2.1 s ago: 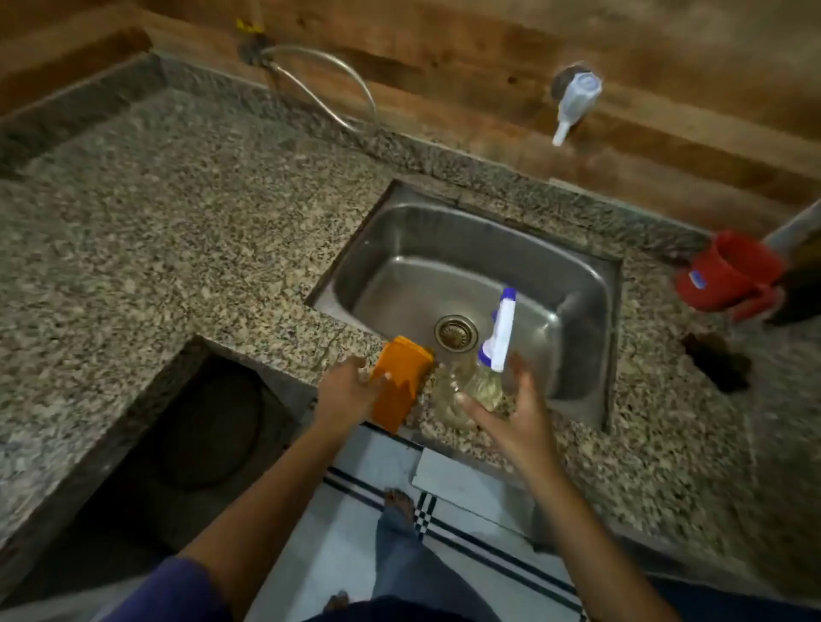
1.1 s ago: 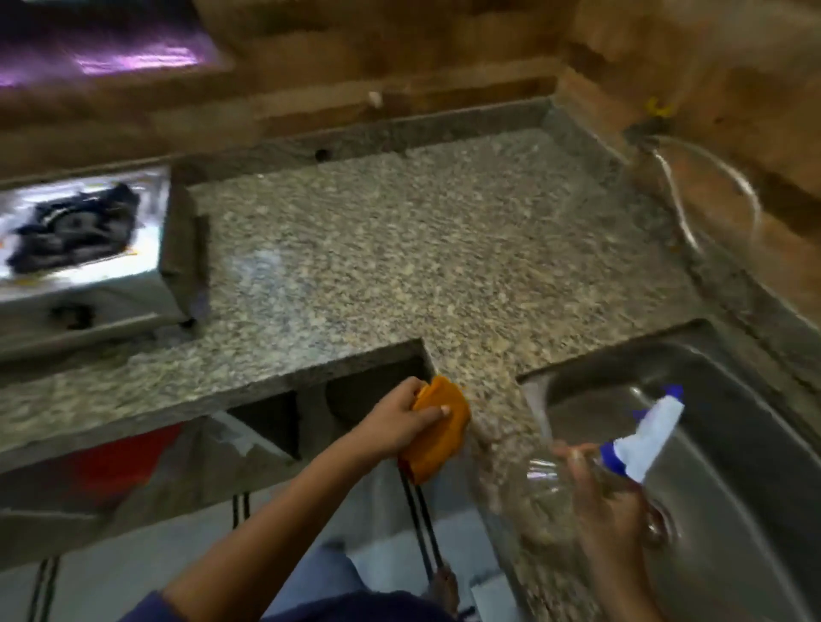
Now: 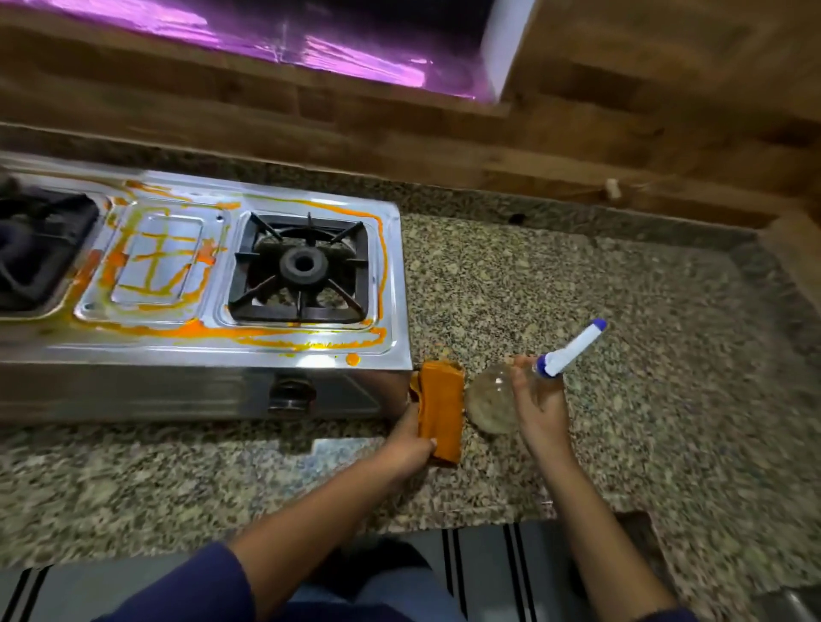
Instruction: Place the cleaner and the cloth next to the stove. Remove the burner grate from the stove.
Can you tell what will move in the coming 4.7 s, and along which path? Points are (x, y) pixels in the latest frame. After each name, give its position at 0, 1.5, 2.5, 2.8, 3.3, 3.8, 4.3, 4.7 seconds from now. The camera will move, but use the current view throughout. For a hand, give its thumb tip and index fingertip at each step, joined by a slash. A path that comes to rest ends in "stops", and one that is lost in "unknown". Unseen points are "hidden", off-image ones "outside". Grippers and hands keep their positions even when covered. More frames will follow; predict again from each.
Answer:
black square burner grate: (303, 267) (309, 264) (157, 236) (149, 239) (130, 217) outside outside outside
black square burner grate: (32, 250) (32, 250) (46, 260) (29, 249) outside outside outside outside
left hand: (436, 440)/(427, 403) (272, 455)/(291, 389) outside outside outside outside outside outside
right hand: (514, 371)/(520, 362) (342, 280)/(346, 294) (161, 269)/(182, 265) (146, 270)/(169, 264) (132, 251)/(135, 235) outside outside outside

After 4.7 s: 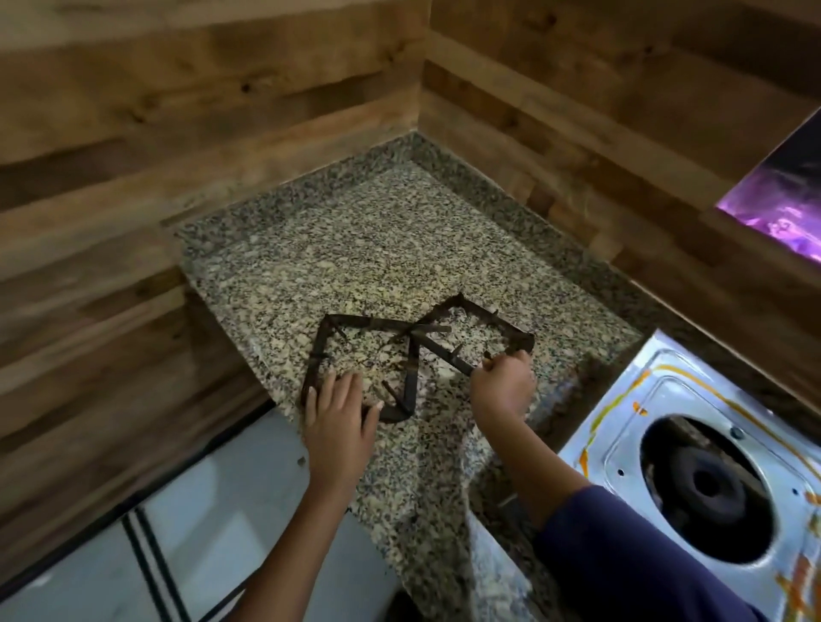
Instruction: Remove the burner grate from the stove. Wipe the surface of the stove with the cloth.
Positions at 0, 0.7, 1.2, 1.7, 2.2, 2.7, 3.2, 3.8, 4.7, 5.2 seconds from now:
black square burner grate: (472, 337) (487, 356) (518, 367) stops
left hand: (379, 402)/(358, 378) (434, 431)/(412, 391) outside outside outside outside outside outside outside outside
right hand: (491, 371)/(489, 379) (501, 389)/(500, 372) outside outside outside outside outside outside outside outside

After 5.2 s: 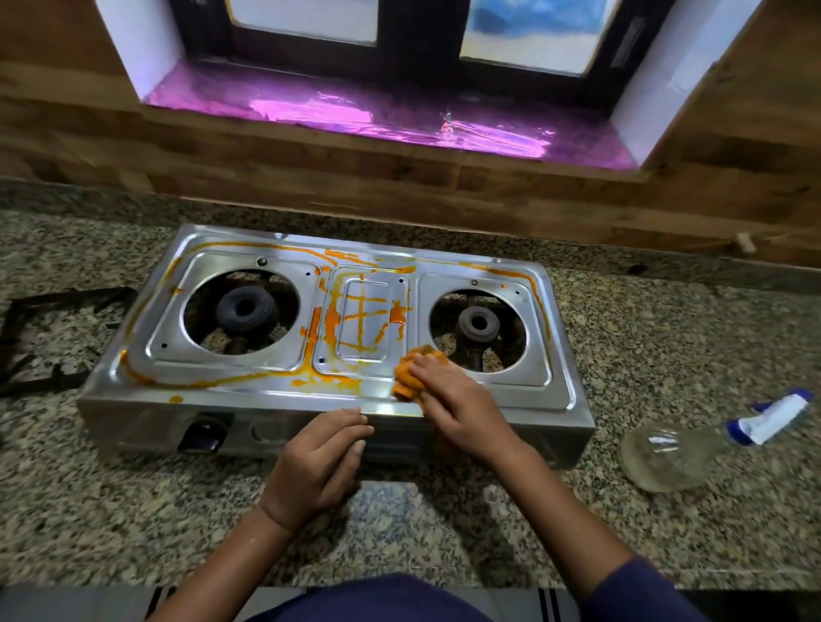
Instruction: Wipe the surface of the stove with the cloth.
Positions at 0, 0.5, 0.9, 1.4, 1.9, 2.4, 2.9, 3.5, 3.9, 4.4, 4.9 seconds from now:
orange cloth: (417, 373) (428, 439) (550, 358) (531, 301) (512, 266) (490, 268) (409, 252) (389, 257) (348, 244) (340, 243) (346, 270)
left hand: (358, 438)/(368, 428) (350, 389)/(359, 375) (464, 397)/(448, 360) (458, 389)/(434, 372) (457, 396)/(439, 360) (457, 398)/(441, 359) (454, 402)/(440, 363) (430, 401)/(398, 355) (313, 444)/(287, 397) (292, 440)/(287, 393) (270, 437)/(273, 399)
right hand: (422, 395)/(409, 366) (456, 464)/(423, 433) (536, 367)/(553, 338) (522, 306)/(535, 280) (510, 270)/(514, 246) (488, 262)/(490, 239) (401, 263)/(405, 232) (381, 276)/(384, 243) (341, 258)/(346, 229) (328, 258)/(338, 227) (331, 288)/(352, 247)

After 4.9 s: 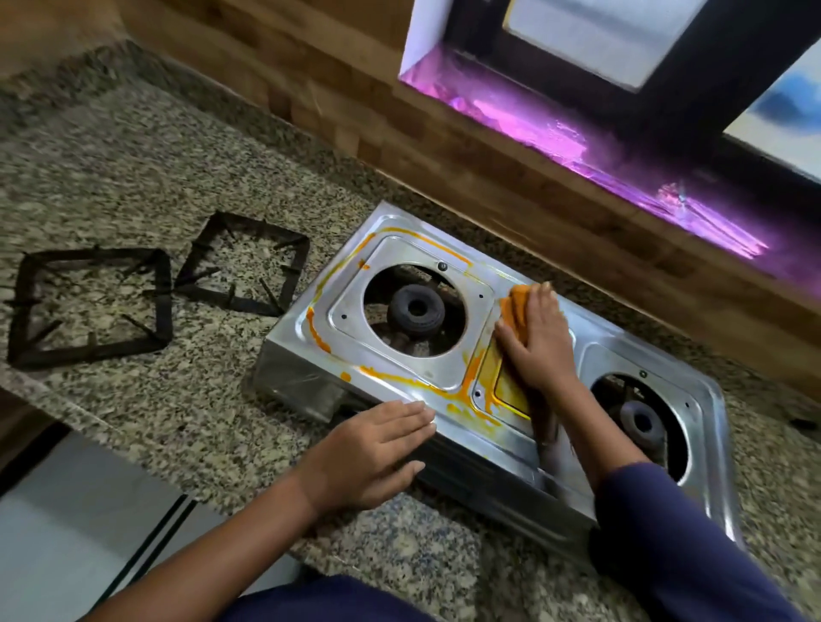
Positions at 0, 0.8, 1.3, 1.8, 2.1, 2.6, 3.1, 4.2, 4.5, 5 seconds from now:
orange cloth: (521, 309) (466, 342) (479, 352) (495, 390) (485, 448) (432, 407) (560, 421) (505, 297) (452, 255) (415, 225)
left hand: (420, 458)/(433, 419) (410, 456)/(426, 418) (414, 446)/(423, 419) (403, 434)/(411, 420) (400, 426)/(407, 421) (396, 426)/(400, 427) (401, 440)/(405, 430) (428, 456)/(431, 412) (419, 449)/(431, 410) (397, 456)/(420, 411)
right hand: (502, 322)/(534, 288) (475, 365)/(466, 338) (480, 375)/(474, 346) (505, 410)/(491, 384) (506, 469)/(486, 444) (445, 426)/(432, 402) (551, 439)/(548, 406) (498, 308)/(507, 281) (446, 264)/(447, 239) (415, 232)/(423, 205)

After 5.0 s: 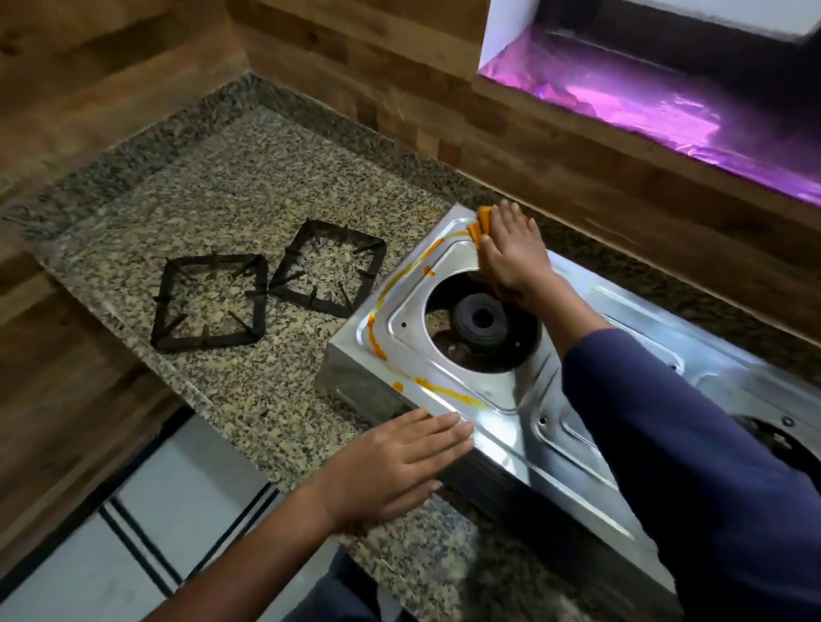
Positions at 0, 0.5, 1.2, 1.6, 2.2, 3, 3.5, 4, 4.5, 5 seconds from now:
orange cloth: (488, 228) (374, 274) (372, 334) (437, 365) (415, 385) (449, 241) (408, 276) (579, 455) (479, 386) (583, 322)
left hand: (440, 475)/(468, 432) (319, 383)/(336, 346) (361, 268)/(392, 259) (354, 260)/(401, 282) (355, 233)/(402, 280) (335, 260)/(391, 258) (314, 237)/(368, 242) (419, 306)/(430, 275) (428, 327)/(429, 282) (425, 321)/(428, 281)
right hand: (486, 236)/(498, 206) (355, 301)/(360, 265) (372, 364)/(371, 326) (423, 386)/(438, 350) (427, 426)/(413, 379) (420, 246)/(454, 225) (377, 288)/(403, 261) (550, 473)/(578, 436) (453, 407)/(483, 362) (566, 318)/(596, 288)

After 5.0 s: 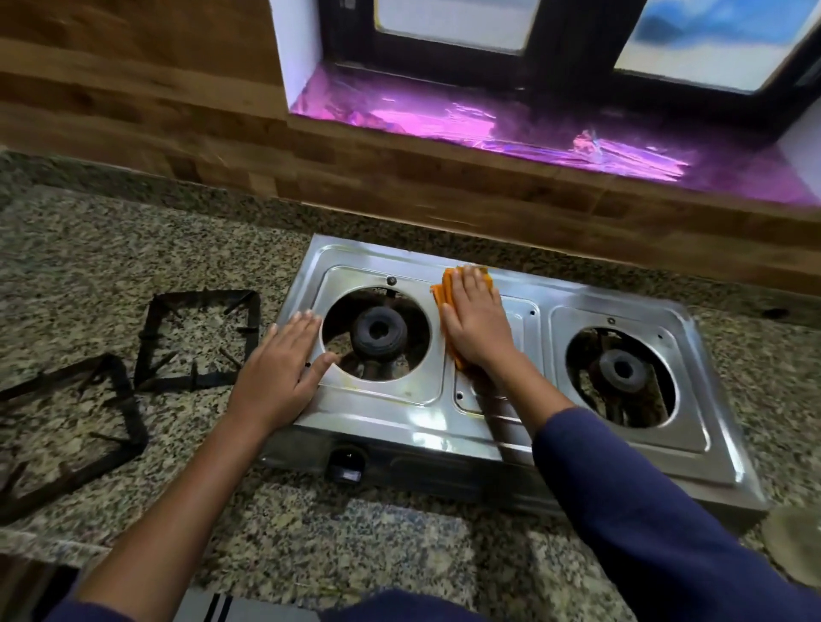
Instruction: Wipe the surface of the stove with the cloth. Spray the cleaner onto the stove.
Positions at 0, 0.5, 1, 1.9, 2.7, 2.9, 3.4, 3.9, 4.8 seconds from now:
orange cloth: (460, 301) (453, 386) (449, 379) (292, 397) (225, 405) (319, 434) (684, 502) (792, 570) outside
clear spray bottle with white and blue nozzle: (795, 545) (795, 545) (795, 545) (795, 545) (795, 545) (795, 545) (795, 545) (795, 545) (815, 525)
left hand: (329, 353)/(317, 315) (328, 349)/(315, 314) (322, 348)/(314, 315) (201, 301)/(267, 302) (175, 303)/(255, 301) (290, 347)/(336, 333) (639, 489)/(628, 452) (771, 581)/(742, 510) (759, 574)/(749, 511)
right hand: (447, 303)/(459, 270) (444, 394)/(433, 351) (442, 381)/(439, 336) (304, 414)/(295, 378) (238, 432)/(220, 400) (324, 459)/(316, 431) (668, 510)/(651, 471) (771, 563)/(762, 524) outside

